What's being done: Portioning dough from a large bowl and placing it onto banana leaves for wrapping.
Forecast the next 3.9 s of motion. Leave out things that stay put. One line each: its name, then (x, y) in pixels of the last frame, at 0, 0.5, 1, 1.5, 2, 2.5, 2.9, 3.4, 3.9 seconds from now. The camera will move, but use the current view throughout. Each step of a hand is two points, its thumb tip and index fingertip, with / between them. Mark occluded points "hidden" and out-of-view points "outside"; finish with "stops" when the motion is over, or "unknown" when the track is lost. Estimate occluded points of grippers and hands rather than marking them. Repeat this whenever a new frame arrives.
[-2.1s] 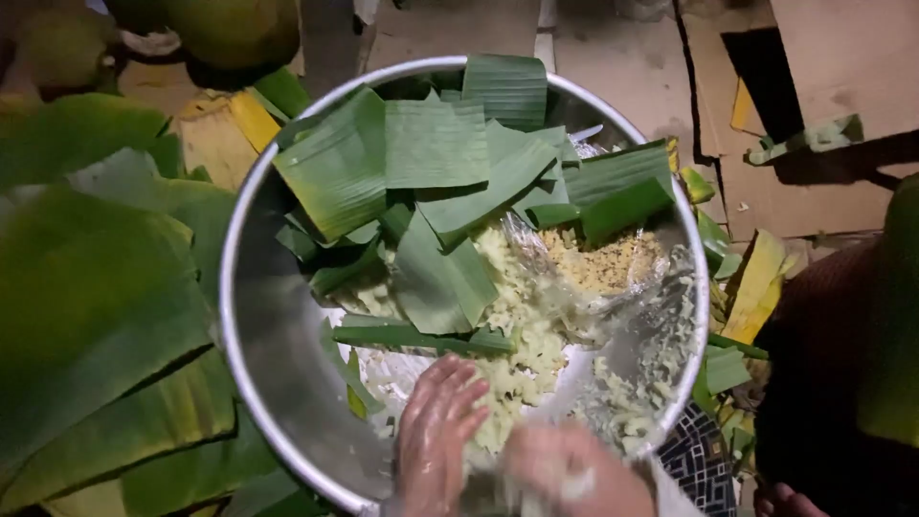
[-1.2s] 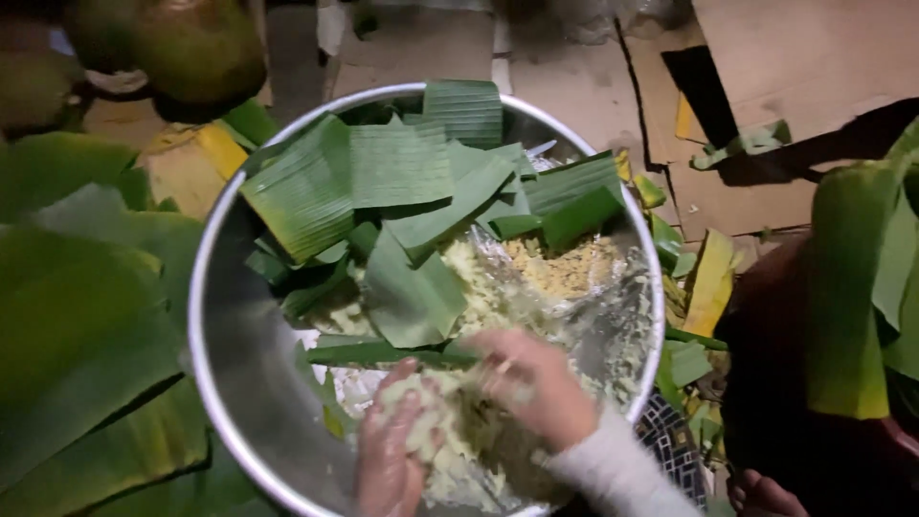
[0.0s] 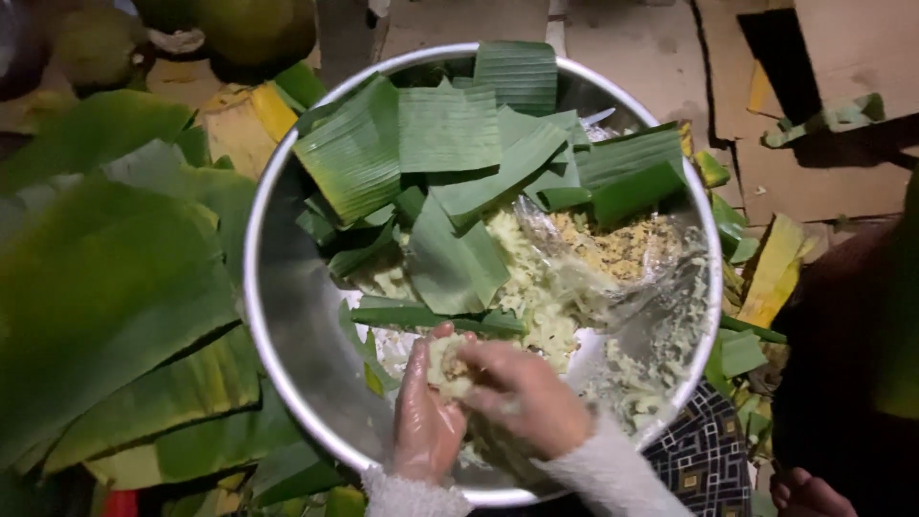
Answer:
pale dough portion: (449, 366) (475, 368) (481, 404) (459, 390) (426, 391) (537, 399) (534, 398) (550, 405) (536, 405)
green banana leaf piece: (448, 258) (448, 258) (448, 258) (448, 258) (448, 258) (454, 257) (457, 239) (390, 298) (453, 370)
green banana leaf piece: hidden hidden hidden hidden hidden hidden hidden (469, 319) (483, 341)
left hand: (421, 347)/(451, 324) (461, 369)/(475, 328) (466, 372)/(468, 329) (440, 367)/(445, 338) (437, 406)/(430, 398) (453, 297)/(424, 278) (525, 341)/(507, 261) (329, 357)/(331, 319) (409, 364)/(423, 324)
right hand: (467, 399)/(447, 353) (462, 387)/(481, 311) (484, 405)/(482, 345) (453, 431)/(442, 399) (488, 435)/(492, 340) (531, 395)/(523, 369) (528, 398)/(518, 372) (544, 405)/(529, 379) (525, 399)/(517, 365)

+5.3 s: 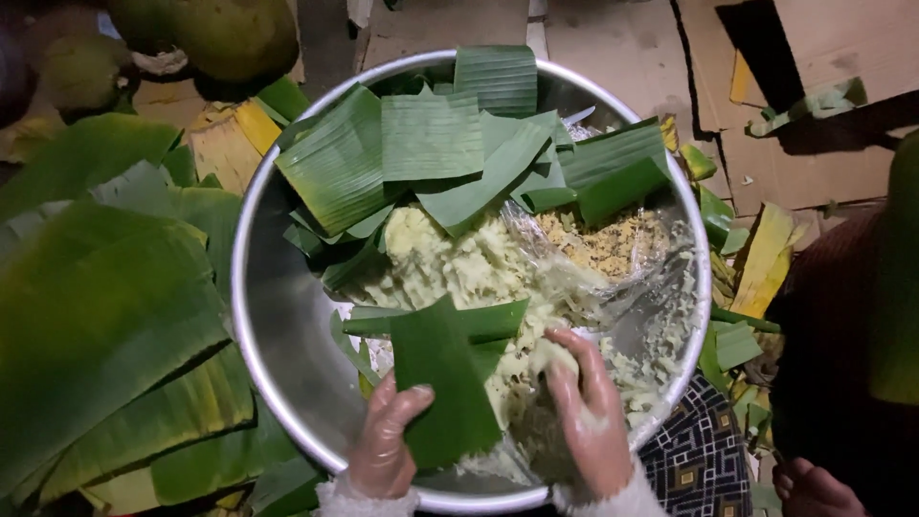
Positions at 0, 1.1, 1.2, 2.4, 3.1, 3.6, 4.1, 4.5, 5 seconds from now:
pale dough portion: (553, 360) (436, 392) (438, 398) hidden hidden hidden hidden hidden hidden
pale dough portion: hidden hidden hidden hidden hidden (445, 431) (440, 384) (449, 401) (416, 407)
green banana leaf piece: (442, 382) (451, 384) (426, 374) (296, 491) hidden hidden hidden hidden hidden
left hand: (431, 401)/(432, 356) (410, 360)/(418, 360) (416, 358)/(425, 363) (333, 436)/(318, 433) (306, 372)/(246, 335) (397, 363)/(397, 333) (400, 360)/(450, 338) (424, 369)/(442, 354) (408, 375)/(414, 359)
right hand: (551, 367)/(548, 332) (457, 428)/(475, 365) (451, 436)/(448, 422) (447, 470)/(433, 409) (461, 444)/(478, 404) (462, 446)/(453, 444) (439, 397)/(437, 367) (455, 407)/(434, 355) (522, 341)/(502, 310)

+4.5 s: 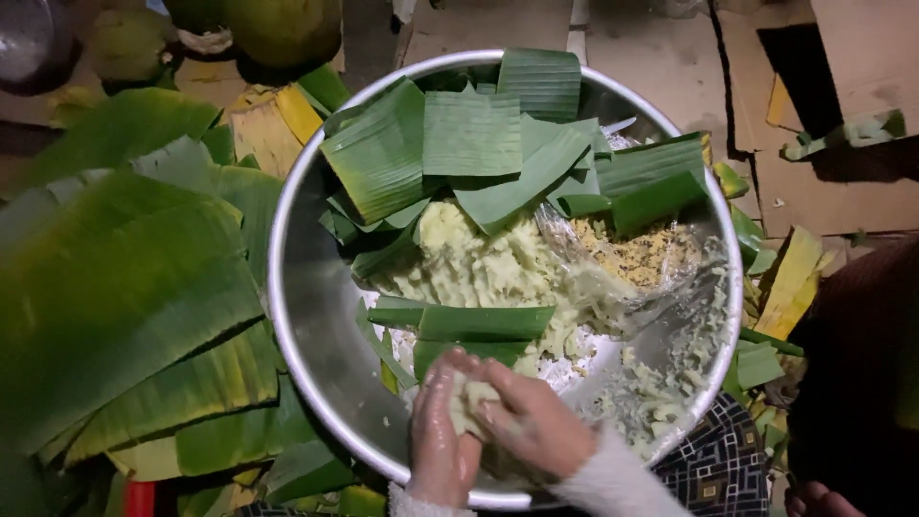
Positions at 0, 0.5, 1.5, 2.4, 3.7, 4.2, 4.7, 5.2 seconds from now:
pale dough portion: (471, 402) (436, 406) (479, 390) (480, 389) (457, 391) stops
left hand: (447, 368)/(465, 355) (430, 373)/(436, 357) (455, 369)/(488, 346) (437, 373)/(458, 327) (458, 392)/(452, 352) (459, 390)/(457, 353) (460, 388)/(462, 355) (459, 387)/(466, 355)
right hand: (477, 408)/(459, 355) (553, 348)/(533, 314) (488, 389)/(487, 386) (469, 391)/(462, 356) (464, 424)/(463, 371) (477, 426)/(466, 385) (477, 426)/(464, 403) (477, 428)/(467, 406)

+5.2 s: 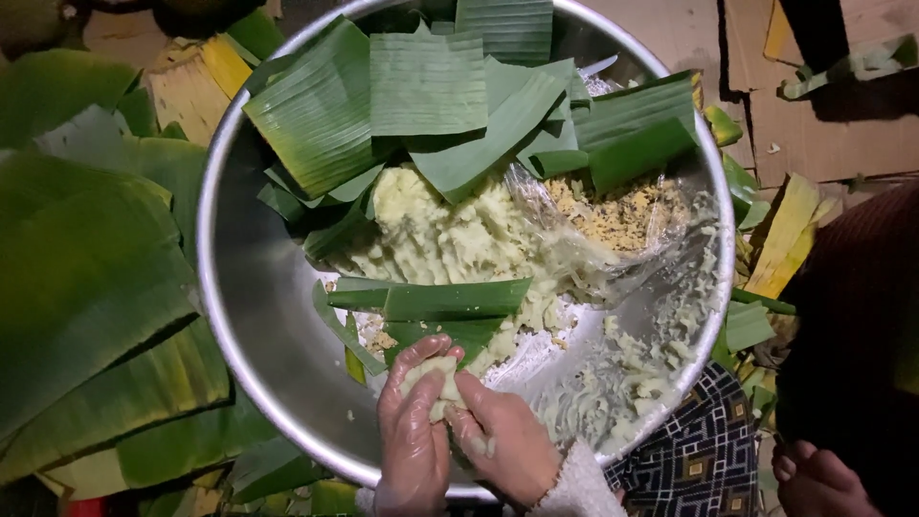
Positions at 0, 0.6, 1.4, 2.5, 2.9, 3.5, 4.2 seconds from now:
pale dough portion: (434, 385) (433, 387) (433, 386) (444, 379) (451, 380) stops
left hand: (438, 381)/(445, 344) (435, 390)/(449, 353) (437, 388)/(454, 350) (444, 380)/(446, 343) (457, 385)/(461, 345) (462, 382)/(466, 345) (468, 379)/(458, 334)
right hand: (459, 420)/(449, 397) (455, 420)/(449, 398) (456, 418)/(449, 402) (470, 402)/(461, 357) (472, 395)/(459, 360) (468, 398)/(455, 356) (481, 402)/(464, 379)

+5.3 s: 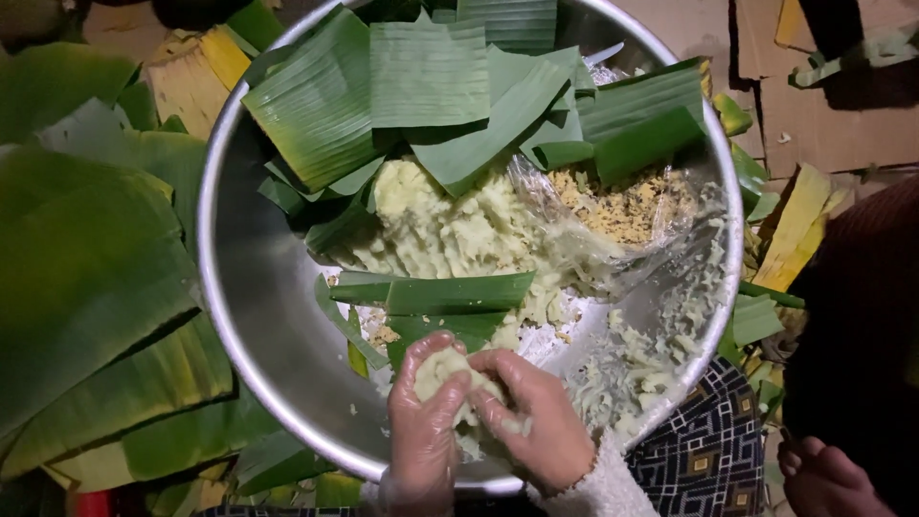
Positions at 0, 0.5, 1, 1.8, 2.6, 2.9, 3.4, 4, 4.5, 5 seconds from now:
left hand: (469, 383)/(447, 338) (442, 382)/(420, 337) (441, 384)/(430, 338) (441, 387)/(437, 341) (439, 384)/(437, 338) (437, 386)/(440, 338) (436, 390)/(443, 338) (440, 372)/(456, 334) (442, 375)/(464, 330) (443, 373)/(466, 331)
right hand: (473, 398)/(466, 372) (471, 401)/(464, 389) (474, 405)/(469, 395) (472, 407)/(471, 400) (467, 400)/(469, 404) (469, 401)/(467, 394) (450, 410)/(447, 351) (445, 412)/(445, 357) (463, 396)/(454, 375) (467, 402)/(452, 367)

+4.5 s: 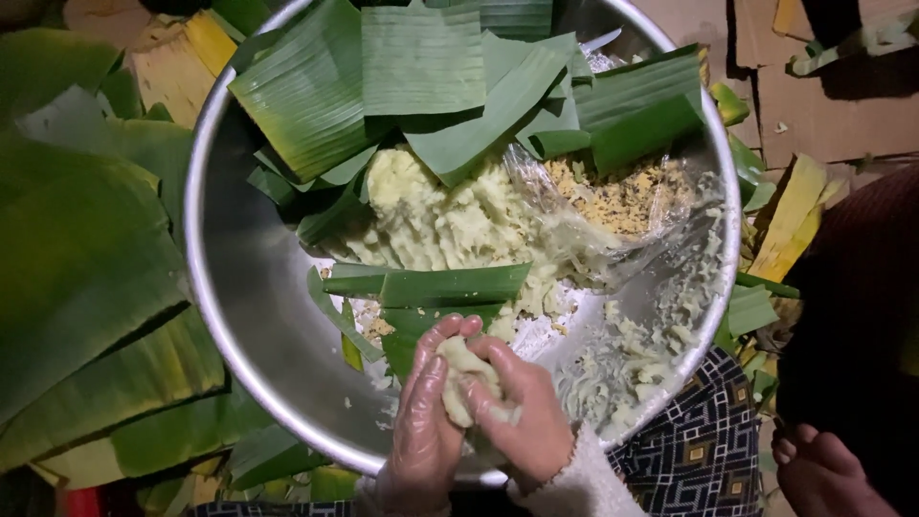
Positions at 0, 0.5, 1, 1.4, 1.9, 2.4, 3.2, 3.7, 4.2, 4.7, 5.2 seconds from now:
pale dough portion: (465, 378) (460, 384) (453, 390) (459, 379) (453, 378) (444, 372) (436, 367) (441, 377) (435, 376) (445, 367) (433, 381)
left hand: (441, 366)/(464, 320) (442, 364)/(465, 322) (450, 377)/(459, 331) (457, 382)/(454, 331) (460, 388)/(454, 320) (443, 370)/(422, 319) (438, 358)/(438, 318) (416, 374)/(422, 312) (404, 361)/(424, 328) (443, 368)/(448, 332) (445, 376)/(419, 340)
right hand: (462, 388)/(453, 366) (466, 393)/(451, 358) (468, 395)/(450, 349) (470, 384)/(456, 339) (484, 387)/(477, 379) (636, 217)/(609, 187) (458, 366)/(443, 353) (472, 378)/(450, 323) (471, 397)/(462, 351) (444, 407)/(435, 379) (467, 421)/(452, 408)

